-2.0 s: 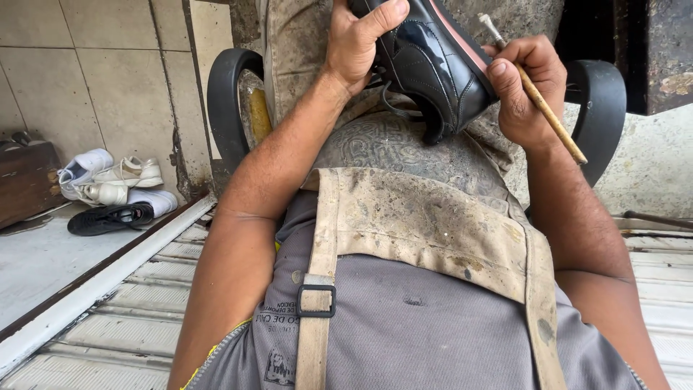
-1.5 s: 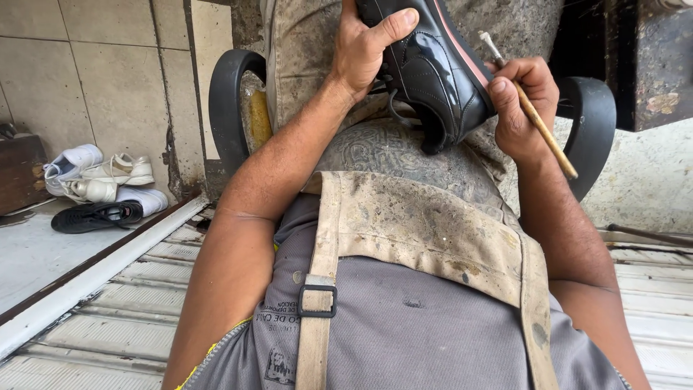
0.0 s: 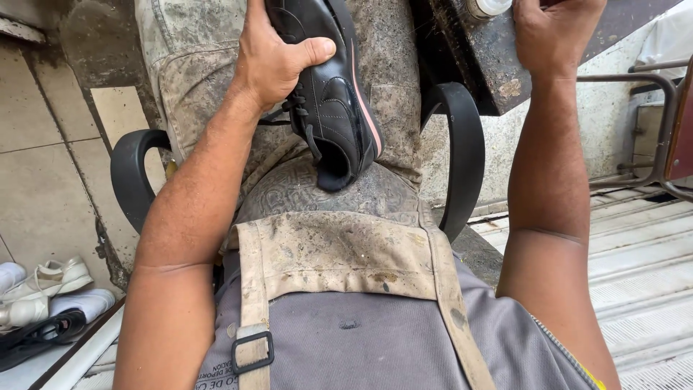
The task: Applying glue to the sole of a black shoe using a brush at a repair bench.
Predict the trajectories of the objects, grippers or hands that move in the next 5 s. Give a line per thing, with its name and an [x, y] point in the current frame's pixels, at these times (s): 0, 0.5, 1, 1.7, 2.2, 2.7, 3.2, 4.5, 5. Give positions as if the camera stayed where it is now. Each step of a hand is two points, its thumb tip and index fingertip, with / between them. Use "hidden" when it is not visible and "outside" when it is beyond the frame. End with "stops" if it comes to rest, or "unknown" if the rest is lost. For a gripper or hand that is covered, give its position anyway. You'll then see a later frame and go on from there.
black Nike sneaker with pink stripe: [328, 87] [331, 75] [358, 75] [356, 83] [357, 83] [359, 85] [356, 84] [351, 79] [351, 81]
wooden-handled glue brush: hidden outside [563, 22] [477, 50] [469, 50] [466, 54] [462, 68] [591, 1] [583, 1]
left hand: [328, 49]/outside [327, 39]/outside [370, 45]/[347, 44] [372, 53]/[333, 56] [373, 51]/[333, 56] [376, 56]/[335, 53] [375, 52]/[335, 57] [359, 53]/[337, 23] [359, 54]/[328, 15]
right hand: outside/[550, 13] outside outside/[548, 5] [410, 34]/[423, 34] [404, 33]/[414, 40] [402, 27]/[417, 35] [397, 47]/[407, 56] outside outside

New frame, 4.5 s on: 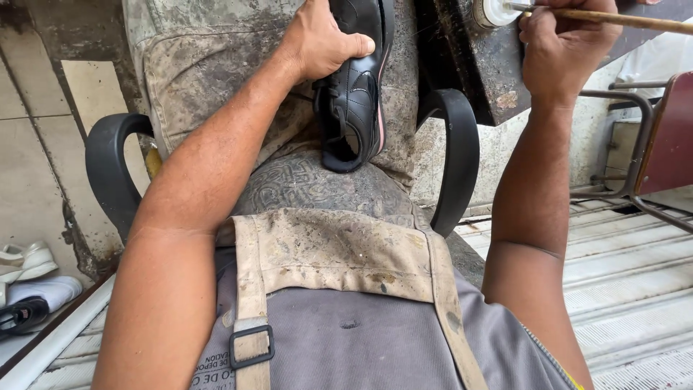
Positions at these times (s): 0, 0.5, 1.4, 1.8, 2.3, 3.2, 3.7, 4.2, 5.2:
black Nike sneaker with pink stripe: [357, 74] [356, 76] [354, 77] [356, 80] [356, 78] [354, 76] [352, 77] [354, 79] [372, 132]
wooden-handled glue brush: [606, 17] [597, 16] [590, 17] [513, 46] [482, 44] [446, 63] [443, 73] [451, 70] [511, 61]
left hand: [368, 47]/[347, 14] [368, 48]/[338, 4] [367, 49]/[338, 4] [364, 51]/[336, 48] [367, 48]/[330, 49] [366, 48]/[332, 48] [364, 49]/[328, 47] [366, 50]/[333, 47] [399, 100]/[393, 0]
right hand: [543, 4]/[548, 9] [529, 0]/[533, 6] [552, 9]/[570, 13] [451, 43]/[473, 39] [415, 39]/[434, 40] [395, 41]/[400, 51] [391, 49]/[397, 62] [398, 45]/[406, 58] [446, 55]/[435, 53]

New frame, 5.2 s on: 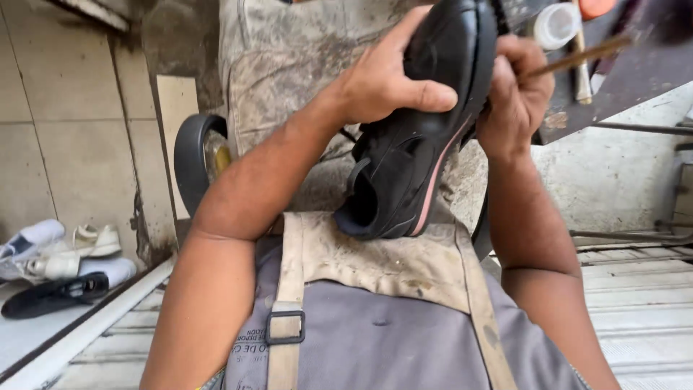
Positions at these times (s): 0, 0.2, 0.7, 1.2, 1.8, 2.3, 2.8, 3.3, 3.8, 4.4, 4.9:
black Nike sneaker with pink stripe: [424, 128] [422, 128] [416, 125] [402, 125] [412, 133] [424, 128] [434, 128] [452, 131] [450, 153] [458, 140] [453, 148]
wooden-handled glue brush: [563, 63] [555, 42] [503, 43] [516, 95] [503, 100] [549, 60] outside [657, 74] [675, 34] [612, 29] [607, 39]
left hand: [452, 95]/[453, 12] [457, 89]/[444, 23] [437, 101]/[439, 43] [423, 102]/[426, 55] [433, 113]/[410, 24] [443, 94]/[429, 7] [477, 104]/outside [490, 154]/outside [507, 140]/[440, 80] [453, 156]/[402, 133] [480, 148]/[432, 99]
right hand: [499, 59]/[488, 59] [500, 37]/[486, 53] [479, 32]/[466, 45] [464, 98]/[461, 83] [457, 97]/[470, 88] outside/[482, 6] [550, 23]/[505, 9] [513, 90]/[554, 50] [558, 79]/[530, 20] [577, 58]/[550, 28] [579, 64]/[560, 33]

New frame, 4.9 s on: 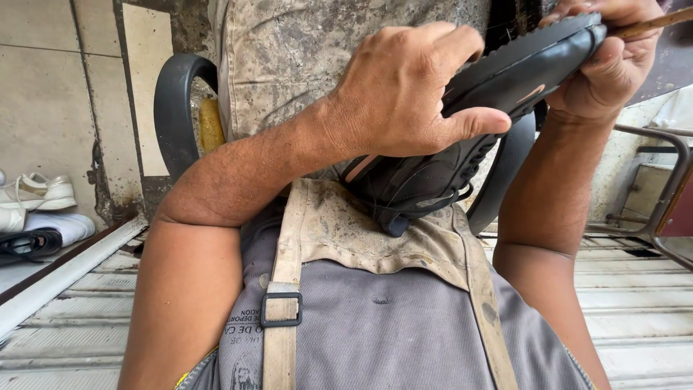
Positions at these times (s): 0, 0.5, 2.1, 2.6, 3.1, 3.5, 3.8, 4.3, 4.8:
black Nike sneaker with pink stripe: [466, 125] [476, 132] [201, 29] [244, 8] [299, 35] [299, 35] [301, 40] [310, 49] [303, 36]
wooden-handled glue brush: [639, 27] [692, 30] [498, 36] [446, 22] [404, 17] [410, 5] [408, 1] [410, 5] [400, 2]
left hand: [512, 126]/[461, 66] [542, 99]/[498, 55] [168, 55]/[207, 31] [199, 29]/[248, 11] [264, 60]/[348, 70] [291, 136]/[299, 144] [284, 118]/[229, 6] [350, 97]/[322, 41] [335, 87]/[306, 19]
right hand: [608, 51]/[590, 15] [603, 59]/[572, 7] outside [407, 53]/[389, 36] [343, 93]/outside [347, 88]/outside [351, 94]/outside [354, 99]/[354, 8] [351, 85]/outside

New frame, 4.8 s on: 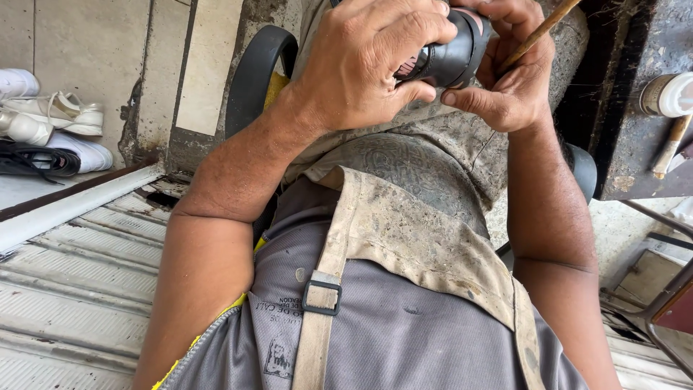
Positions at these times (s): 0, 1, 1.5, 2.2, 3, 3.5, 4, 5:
black Nike sneaker with pink stripe: [424, 46] [430, 46] [397, 59] [401, 56] [409, 56] [404, 60] stops
wooden-handled glue brush: [531, 41] [536, 40] [514, 55] [518, 53] [525, 58] [519, 58] stops
left hand: [434, 101]/[447, 33] [444, 98]/[447, 16] [422, 114]/[405, 26] [419, 101]/[405, 23] [427, 100]/[416, 27] [421, 103]/[410, 30] [422, 108]/[413, 32] [424, 102]/[408, 24]
right hand: [447, 103]/[485, 11] [447, 101]/[489, 13] [427, 117]/[460, 29] [424, 117]/[465, 30] [429, 118]/[472, 32] [426, 120]/[467, 34] stops

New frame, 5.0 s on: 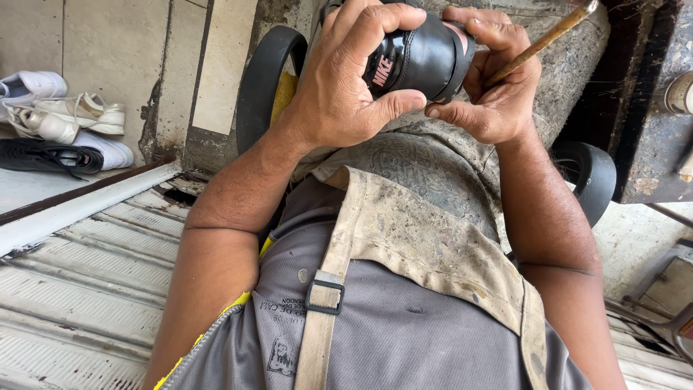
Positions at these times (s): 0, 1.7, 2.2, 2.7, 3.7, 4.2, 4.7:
black Nike sneaker with pink stripe: [409, 52] hidden outside [360, 8] [498, 60] [516, 93] [543, 107]
wooden-handled glue brush: [531, 51] [594, 97] [579, 91] [549, 106] [619, 68] [672, 67] outside
right hand: [434, 116]/[474, 28] [516, 101]/[534, 93] [542, 86]/[520, 91] [500, 89]/[488, 93] [595, 58]/[563, 10] [654, 74]/[641, 15] [618, 103]/outside

